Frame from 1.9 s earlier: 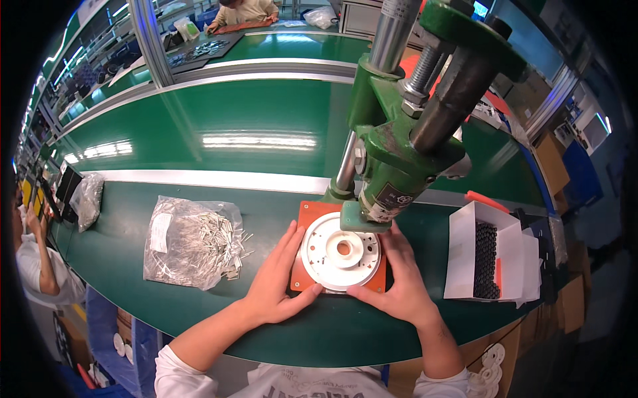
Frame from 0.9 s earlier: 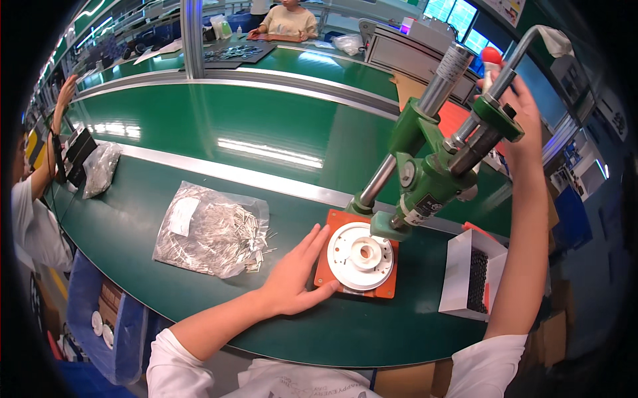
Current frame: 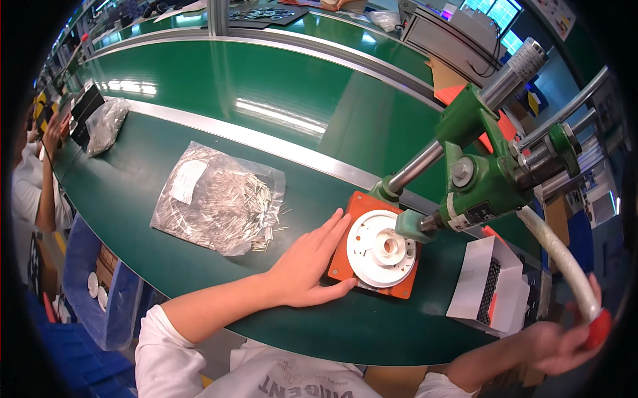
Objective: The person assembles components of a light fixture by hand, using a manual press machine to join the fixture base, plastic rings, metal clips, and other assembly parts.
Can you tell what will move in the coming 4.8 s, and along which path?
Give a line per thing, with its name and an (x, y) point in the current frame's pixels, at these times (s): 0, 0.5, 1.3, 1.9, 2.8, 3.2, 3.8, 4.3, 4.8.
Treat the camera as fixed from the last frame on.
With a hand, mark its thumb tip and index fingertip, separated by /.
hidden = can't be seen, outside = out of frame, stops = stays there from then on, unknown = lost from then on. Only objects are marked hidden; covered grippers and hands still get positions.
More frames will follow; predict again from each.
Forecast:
press lever with red knob: (563, 261) (475, 270) (557, 264) (529, 107) stops
small black plastic ring: hidden hidden hidden hidden (507, 265) (479, 276) (426, 256) (414, 254) (410, 252)
left hand: (351, 284)/(346, 215) (352, 286)/(345, 214) (352, 291)/(346, 213) (338, 288)/(342, 216) stops
right hand: (588, 330)/(607, 300) (422, 315)/(453, 292) (567, 319)/(568, 312) (533, 201)/(527, 200) (511, 264)/(508, 265) (478, 285)/(480, 269) (423, 264)/(427, 251) (419, 263)/(423, 251) (410, 260)/(412, 246)

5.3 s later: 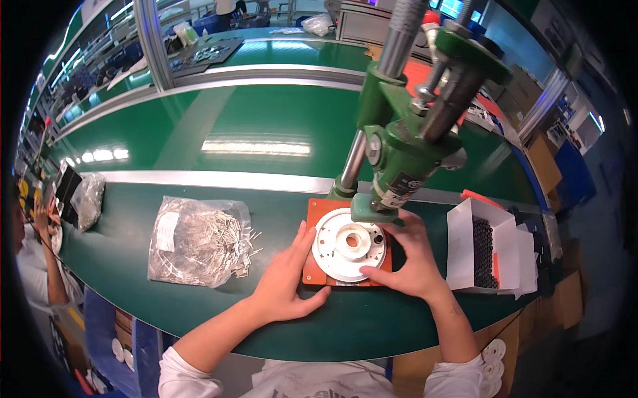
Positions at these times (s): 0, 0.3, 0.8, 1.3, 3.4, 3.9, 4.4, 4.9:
white round fixture base: (349, 245) (347, 244) (323, 268) (219, 194) (197, 130) stops
white round fixture base: hidden hidden hidden hidden (449, 364) (360, 319) (207, 232) (204, 233)
small black plastic ring: (378, 239) (375, 239) (360, 270) (244, 203) hidden hidden (148, 133) (148, 133)
left hand: (323, 291)/(310, 226) (325, 292)/(307, 225) (292, 269)/(292, 258) (192, 172)/(197, 177) (262, 311)/(272, 300) (332, 344)/(346, 280) (147, 236)/(212, 179) (151, 228)/(207, 185)
right hand: (364, 270)/(377, 225) (348, 264)/(360, 229) (332, 289)/(347, 255) (439, 344)/(442, 343) (453, 370)/(449, 358) (390, 343)/(393, 325) (310, 269)/(307, 248) (268, 251)/(265, 250)

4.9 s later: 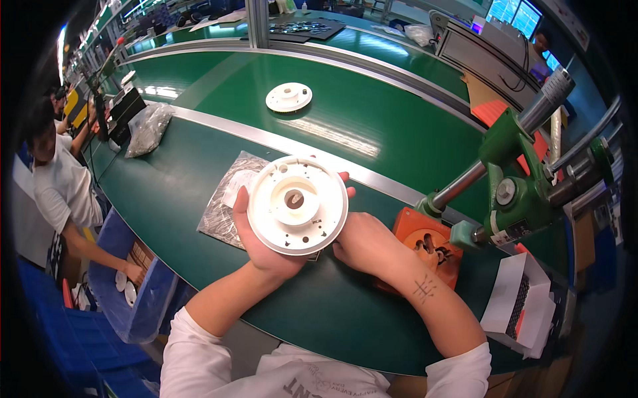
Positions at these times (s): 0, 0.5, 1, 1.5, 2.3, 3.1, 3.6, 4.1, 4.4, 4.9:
white round fixture base: (297, 205) (304, 208) (308, 215) (329, 239) (346, 258) (362, 283) (365, 288) (368, 291) stops
thin metal clip: hidden hidden hidden (376, 254) (383, 269) (371, 284) (371, 294) stops
left hand: (235, 180)/(315, 157) (242, 181)/(323, 163) (246, 185)/(331, 171) (270, 196)/(355, 198) (295, 214)/(368, 224) (339, 283)/(382, 250) (340, 321)/(385, 245) (339, 326)/(386, 247) unknown
right hand: (342, 242)/(338, 239) (346, 245)/(347, 244) (352, 257)/(356, 250) (380, 261)/(385, 255) (393, 278)/(397, 270) (379, 294)/(384, 287) (380, 304)/(387, 298) (379, 302)/(387, 299) (377, 305)/(387, 302) (383, 307)/(390, 305)

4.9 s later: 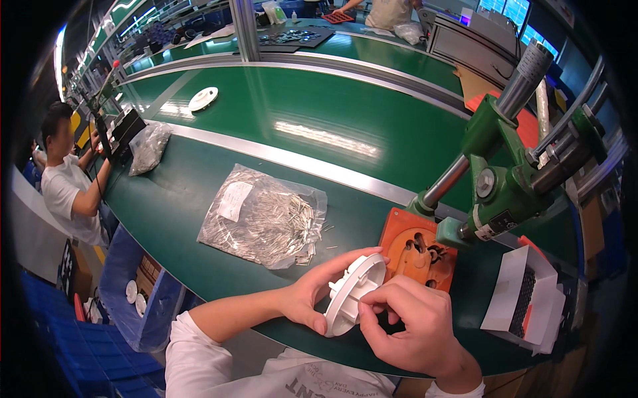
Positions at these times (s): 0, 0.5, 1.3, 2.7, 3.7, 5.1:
white round fixture base: (354, 295) (316, 257) (289, 229) (326, 272) (334, 286) (339, 302)
left hand: (321, 332)/(374, 246) (262, 229)/(347, 211) (225, 201)/(315, 182) (268, 248)/(366, 235) (281, 266)/(378, 253) (315, 238)/(376, 276)
right hand: (367, 309)/(372, 306) (377, 267)/(381, 262) (350, 261)/(348, 259) (350, 319)/(340, 303) (339, 320)/(331, 307) (383, 291)/(384, 268)

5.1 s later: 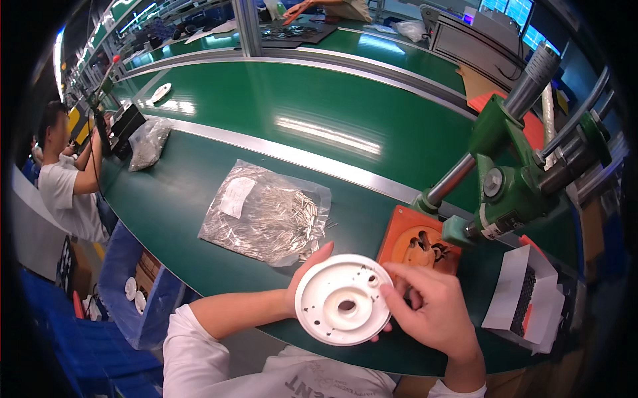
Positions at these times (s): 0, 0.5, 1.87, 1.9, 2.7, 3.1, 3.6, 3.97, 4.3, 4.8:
white round fixture base: (344, 299) (419, 291) (418, 257) (419, 256) (423, 257) (418, 256) (419, 257) (416, 259) (420, 260) (424, 260)
left hand: (319, 235)/(381, 273) (349, 256)/(374, 330) (340, 277)/(363, 315) (340, 276)/(363, 314) (386, 289)/(406, 222) (383, 286)/(404, 229) (380, 290)/(406, 225) (382, 281)/(401, 218) (387, 286)/(404, 222) (393, 287)/(404, 221)
right hand: (389, 288)/(390, 265) (447, 290)/(449, 266) (443, 267)/(451, 245) (442, 266)/(450, 244) (409, 290)/(452, 232) (401, 291)/(451, 236) (403, 292)/(455, 239) (406, 293)/(448, 243) (409, 296)/(449, 241) (484, 274)/(512, 234)

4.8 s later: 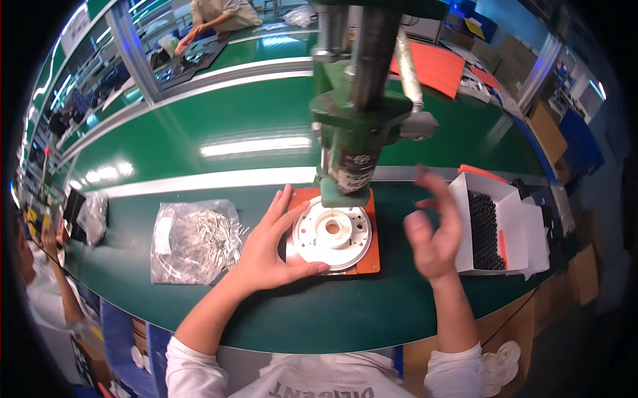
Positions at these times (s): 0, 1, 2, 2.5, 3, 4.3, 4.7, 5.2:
press lever with red knob: (407, 68) outside (426, 214) (467, 227) (417, 5) (401, 66) stops
small black plastic ring: hidden hidden hidden hidden hidden (496, 201) (438, 232) (382, 235)
left hand: (322, 269)/(305, 203) (331, 262)/(311, 200) (334, 282)/(296, 198) (334, 274)/(298, 196) (327, 274)/(297, 196) (313, 268)/(287, 197) stops
right hand: (403, 224)/(421, 170) outside (403, 267)/(441, 227) (470, 292)/(516, 264) (432, 33)/(419, 41) (501, 206)/(502, 202) (443, 241)/(437, 216) (387, 242)/(381, 227)

